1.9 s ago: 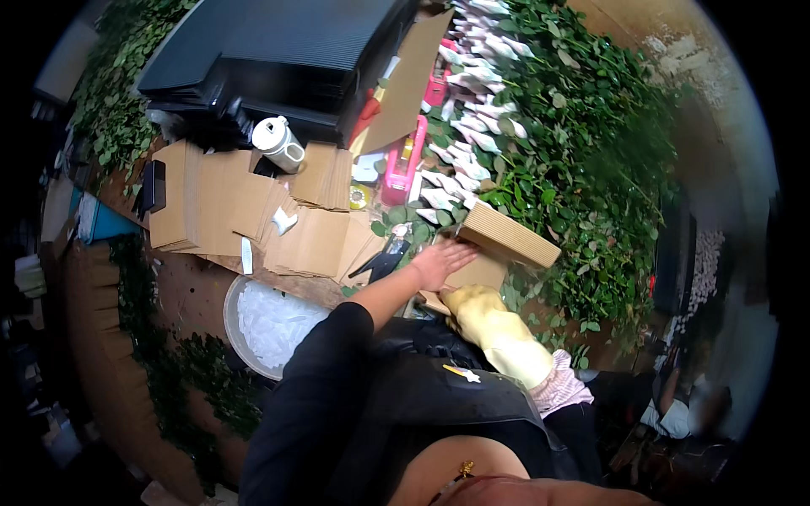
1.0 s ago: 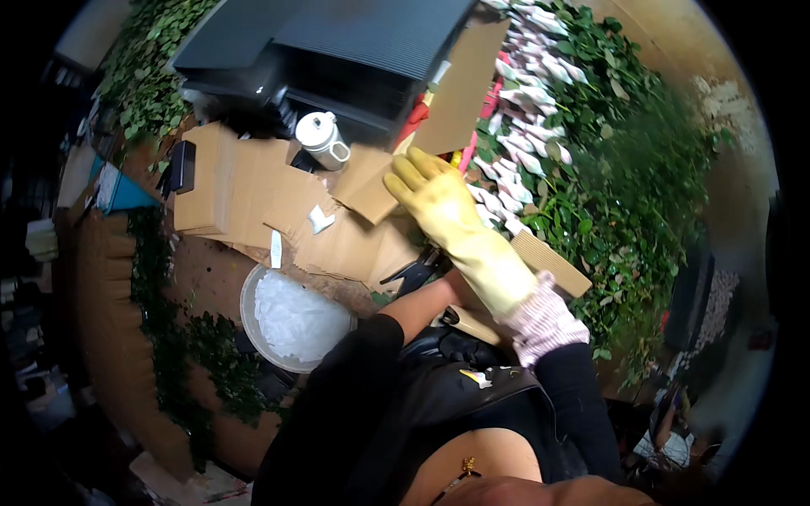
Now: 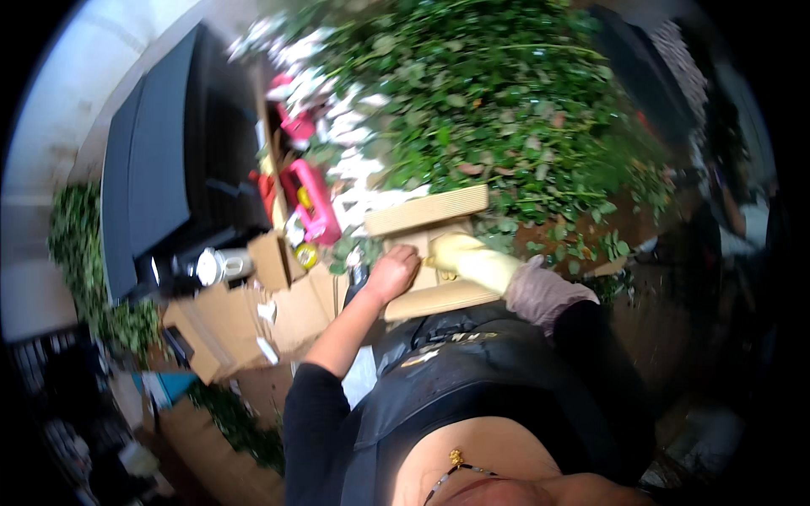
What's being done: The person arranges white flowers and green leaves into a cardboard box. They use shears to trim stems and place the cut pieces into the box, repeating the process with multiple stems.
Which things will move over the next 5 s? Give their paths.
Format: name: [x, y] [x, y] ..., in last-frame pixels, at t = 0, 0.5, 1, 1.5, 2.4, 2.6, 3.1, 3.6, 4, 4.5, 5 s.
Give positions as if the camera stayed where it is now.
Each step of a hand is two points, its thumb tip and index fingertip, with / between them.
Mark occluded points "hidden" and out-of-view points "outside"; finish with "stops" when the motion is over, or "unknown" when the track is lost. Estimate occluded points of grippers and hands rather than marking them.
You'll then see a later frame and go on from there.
long-stemmed rose: hidden hidden [484, 190] [477, 158] [489, 250] [495, 270] [494, 277] [497, 277] [496, 273] [493, 279] [491, 280]
long-stemmed rose with reddish leaves: hidden hidden hidden hidden hidden hidden [478, 128] [528, 132] outside [472, 31] [472, 31]
long-stemmed rose: hidden hidden hidden hidden hidden hidden hidden hidden hidden [475, 99] [508, 253]
left hand: [417, 267]/[417, 261] [418, 292]/[421, 264] [419, 293]/[421, 263] [418, 291]/[422, 262] [426, 292]/[418, 250] [424, 294]/[422, 261] [418, 290]/[420, 278] [419, 292]/[419, 279] [422, 293]/[422, 280] [423, 295]/[423, 281] [422, 291]/[398, 242]
right hand: [429, 261]/[442, 263] [499, 257]/[486, 248] [506, 180]/[512, 185] [505, 154]/[496, 148] [508, 248]/[498, 244] [518, 269]/[509, 265] [518, 122]/[510, 113] [544, 140]/[536, 148] outside [486, 100]/[476, 87] [541, 256]/[533, 252]

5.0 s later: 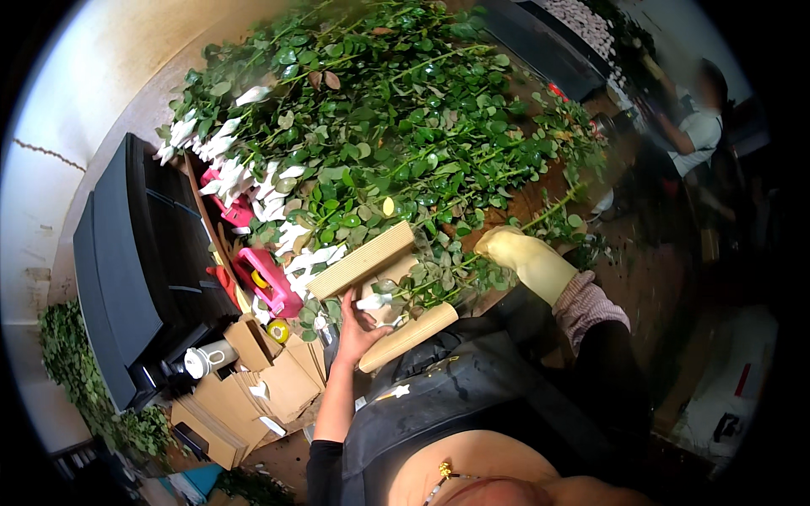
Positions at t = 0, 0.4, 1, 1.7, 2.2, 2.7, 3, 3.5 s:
long-stemmed rose: [458, 266] [454, 283] [454, 283] hidden hidden hidden hidden hidden
long-stemmed rose: hidden [399, 188] [419, 195] [445, 283] hidden hidden hidden hidden
long-stemmed rose: hidden hidden hidden [412, 199] [446, 246] [442, 270] hidden hidden
long-stemmed rose: hidden hidden hidden hidden hidden hidden [418, 195] [441, 254]
left hand: [390, 327]/[353, 290] [383, 318]/[377, 305] [382, 318]/[376, 305] [375, 305]/[370, 297] [375, 305]/[359, 288] [377, 306]/[361, 287] [375, 307]/[354, 287] [381, 302]/[365, 286]
right hand: [493, 255]/[484, 255] [413, 189]/[404, 177] [463, 177]/[440, 171] [407, 198]/[401, 184] [471, 235]/[463, 231] [474, 224]/[469, 219] [437, 210]/[432, 199] [473, 224]/[454, 215]

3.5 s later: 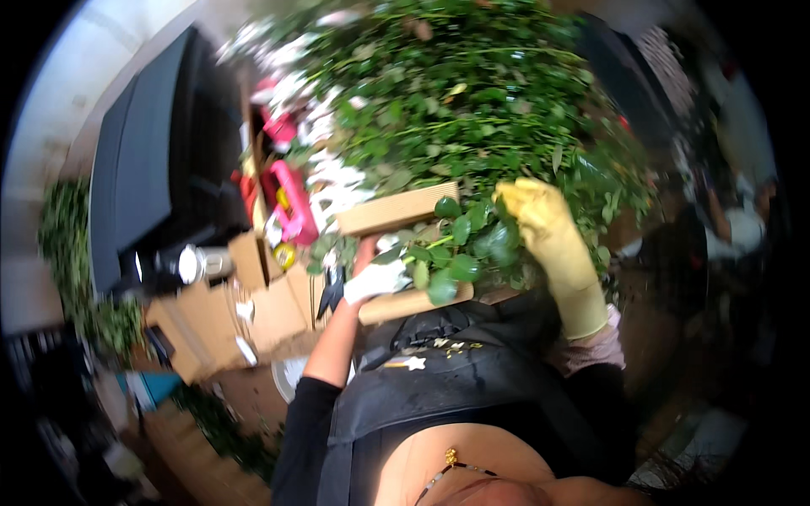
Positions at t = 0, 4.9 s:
white mesh bud sleeve: [377, 280] [342, 298]
left hand: [396, 259]/[386, 239] [337, 269]/[335, 275]

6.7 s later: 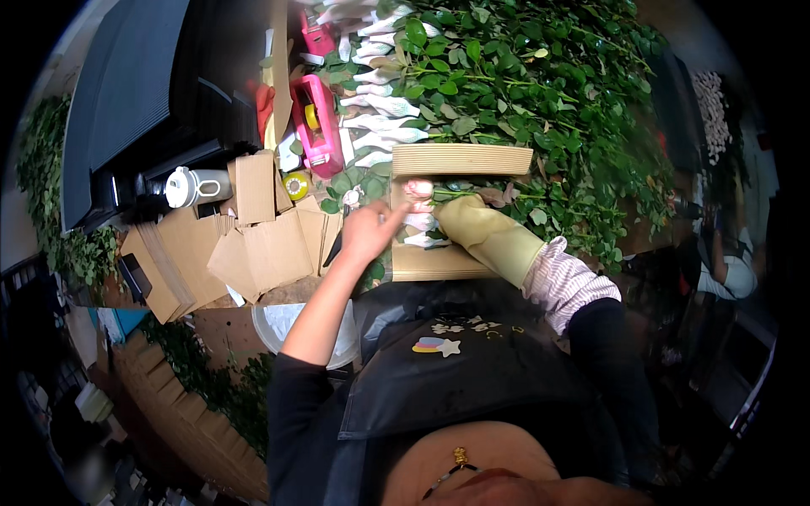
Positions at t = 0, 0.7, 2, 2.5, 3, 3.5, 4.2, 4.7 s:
left hand: [403, 207]/[388, 224] [412, 248]/[399, 238] [422, 237]/[397, 196] [419, 243]/[404, 203] [421, 229]/[406, 194] [420, 220]/[407, 201] [416, 216]/[389, 185] [417, 208]/[399, 183]
right hand: [452, 219]/[452, 216] [444, 243]/[445, 235] [447, 244]/[445, 238] [432, 227]/[433, 222] [434, 216]/[440, 208] [432, 216]/[432, 201] [438, 211]/[421, 179] [436, 208]/[427, 188]

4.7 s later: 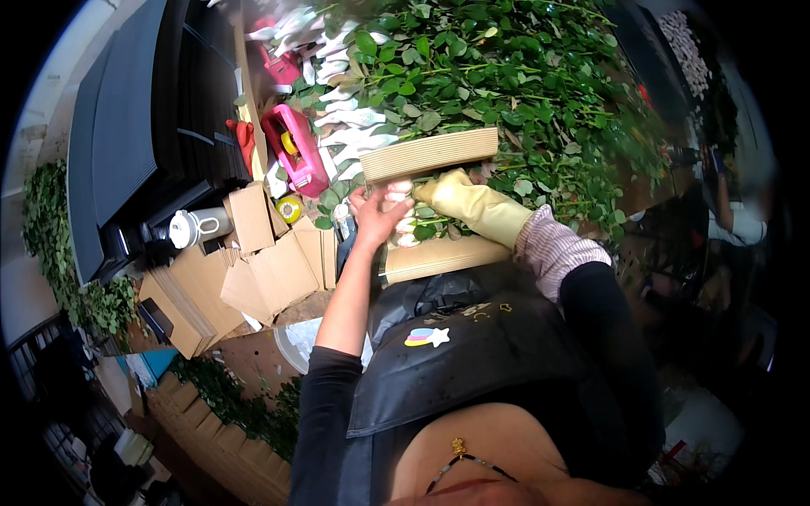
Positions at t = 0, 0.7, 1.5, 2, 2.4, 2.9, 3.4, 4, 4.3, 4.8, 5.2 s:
left hand: [408, 209]/[387, 189] [406, 199]/[390, 190] [405, 206]/[390, 195] [413, 207]/[396, 196] [412, 206]/[391, 193] [395, 200]/[385, 191] [407, 207]/[385, 192] [411, 230]/[380, 194] [410, 231]/[381, 197] [412, 231]/[385, 195] [411, 217]/[383, 189]
right hand: [426, 206]/[414, 188] [416, 179]/[407, 167] [398, 181]/[395, 166] [432, 196]/[422, 182] [429, 197]/[426, 184] [425, 240]/[423, 226] [436, 226]/[435, 217] [429, 221]/[433, 216] [432, 220]/[426, 210] stops

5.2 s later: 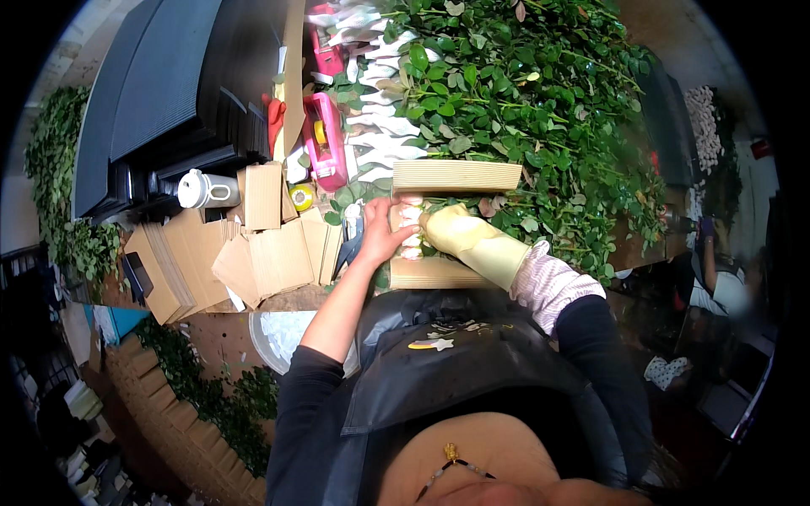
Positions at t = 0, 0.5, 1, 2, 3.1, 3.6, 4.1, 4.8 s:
large corrugated cardboard sheet: [294, 78] [294, 78] [294, 78] [497, 161] [443, 145] [456, 137] [451, 143] [456, 137]
small flat cardboard piece: [262, 196] [262, 196] [262, 196] [262, 196] [262, 196] [262, 196] [262, 196] [419, 238]
left hand: [416, 232]/[395, 200] [414, 230]/[397, 202] [421, 229]/[408, 200] [409, 233]/[394, 205] [431, 244]/[444, 214] [441, 249]/[439, 214] [447, 237]/[444, 202] [445, 245]/[450, 206]
right hand: [434, 239]/[435, 229] [423, 222]/[423, 207] [382, 233]/[376, 215] [501, 231]/[495, 225] [446, 255]/[447, 250] [426, 208]/[426, 185] [299, 215]/[278, 207] [438, 246]/[435, 235]

